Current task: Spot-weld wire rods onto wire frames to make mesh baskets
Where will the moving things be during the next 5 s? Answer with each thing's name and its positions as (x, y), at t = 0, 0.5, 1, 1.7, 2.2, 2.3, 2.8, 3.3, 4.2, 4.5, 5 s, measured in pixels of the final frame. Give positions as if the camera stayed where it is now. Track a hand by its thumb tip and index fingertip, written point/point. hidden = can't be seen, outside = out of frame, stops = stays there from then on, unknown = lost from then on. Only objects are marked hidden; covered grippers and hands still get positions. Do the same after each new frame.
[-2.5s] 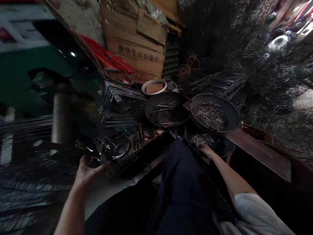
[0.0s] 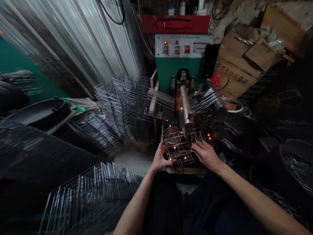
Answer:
wire mesh basket: (184, 147) (181, 141) (179, 138) (186, 164) (193, 154) (192, 154) (191, 149) (187, 144) (183, 139) (184, 144) (188, 165)
short wire rods: hidden hidden hidden (215, 160) (195, 158) (194, 158) (191, 152) (197, 151) (208, 148) (205, 153) hidden
left hand: (175, 161)/(167, 141) (173, 150)/(165, 134) (171, 147)/(163, 131) (175, 176)/(174, 149) (187, 165)/(182, 143) (187, 164)/(182, 142) (186, 156)/(181, 138) (185, 147)/(177, 131) (172, 156)/(160, 135) (171, 159)/(164, 141) (183, 170)/(180, 143)
right hand: (193, 149)/(192, 150) (190, 138)/(192, 138) (191, 136)/(189, 138) (206, 168)/(203, 168) (197, 163)/(190, 159) (199, 163)/(191, 158) (197, 154)/(189, 151) (191, 143)/(192, 144) (211, 145)/(212, 143) (208, 154)/(210, 155) (191, 168)/(190, 169)

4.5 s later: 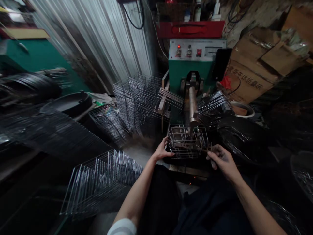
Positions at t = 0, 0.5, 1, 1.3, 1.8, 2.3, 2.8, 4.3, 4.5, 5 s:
wire mesh basket: (188, 142) (189, 161) (193, 153) (193, 151) (194, 152) (197, 154) (201, 161) (194, 153) (193, 149) (192, 146)
short wire rod: hidden hidden hidden hidden hidden hidden outside (193, 159) (192, 154) (192, 147)
left hand: (174, 154)/(170, 137) (185, 166)/(184, 140) (188, 160)/(185, 135) (189, 160)/(186, 138) (189, 162)/(188, 144) (190, 164)/(192, 150) (195, 163)/(194, 151) (188, 163)/(187, 146) (188, 158)/(187, 141) (190, 152)/(187, 138)
right hand: (209, 152)/(211, 153) (193, 164)/(192, 165) (200, 160)/(191, 154) (199, 159)/(192, 155) (199, 161)/(192, 156) (200, 166)/(198, 165) outside (199, 163)/(191, 157) (199, 156)/(191, 152) (198, 150)/(193, 146)

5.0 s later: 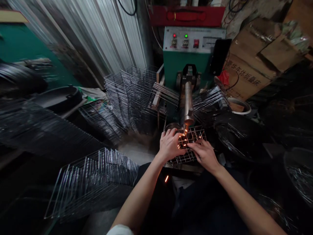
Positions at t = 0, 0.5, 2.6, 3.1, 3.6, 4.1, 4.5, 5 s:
wire mesh basket: (187, 145) (185, 139) (188, 154) (189, 164) (186, 162) (189, 151) (188, 147) (185, 141)
left hand: (185, 151)/(182, 136) (183, 143)/(180, 130) (171, 167)/(166, 143) (185, 169)/(185, 139) (182, 166)/(183, 134) (186, 158)/(181, 127) (186, 153)/(180, 121) (187, 144)/(179, 114)
right hand: (193, 149)/(188, 145) (190, 139)/(192, 140) (266, 200)/(262, 198) (196, 169)/(192, 168) (190, 165)/(183, 161) (193, 158)/(186, 153) (193, 150)/(186, 147) (191, 141)/(191, 140)

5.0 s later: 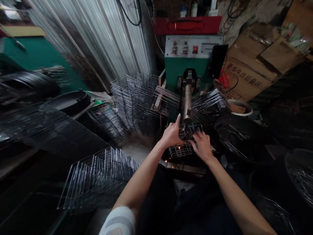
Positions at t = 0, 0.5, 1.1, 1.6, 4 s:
wire mesh basket: (185, 140) (184, 135) (184, 134) (187, 131) hidden
left hand: (187, 143)/(179, 114) (183, 136)/(179, 108) (171, 121)/(173, 122) (173, 117)/(173, 114) (126, 124)/(119, 123)
right hand: (191, 140)/(191, 139) (191, 132)/(193, 133) (195, 115)/(194, 116) (198, 117)/(203, 119) (212, 164)/(210, 166)

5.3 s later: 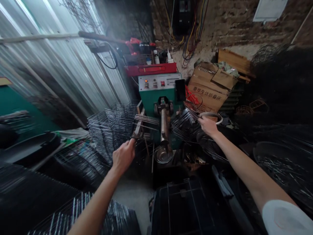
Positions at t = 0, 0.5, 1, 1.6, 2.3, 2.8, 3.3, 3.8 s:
bent wire grid frame: (182, 206) (182, 206) (191, 230) (192, 232) (193, 225) (194, 224) (195, 230) (195, 230)
large rectangular wire loop: (139, 147) outside hidden hidden hidden hidden outside (195, 215)
small rectangular wire loop: (190, 123) (205, 164) (190, 224) outside (194, 229) (195, 229) (195, 234) (195, 234)
left hand: (134, 146)/(135, 144) (151, 205)/(152, 200) (163, 218)/(160, 200) (164, 223)/(163, 203) unknown
right hand: (200, 123)/(199, 123) (235, 151)/(228, 146) (210, 197)/(206, 184) (212, 212)/(206, 193) (221, 222)/(212, 199) outside/(213, 203) outside/(204, 175) (211, 195)/(206, 183)

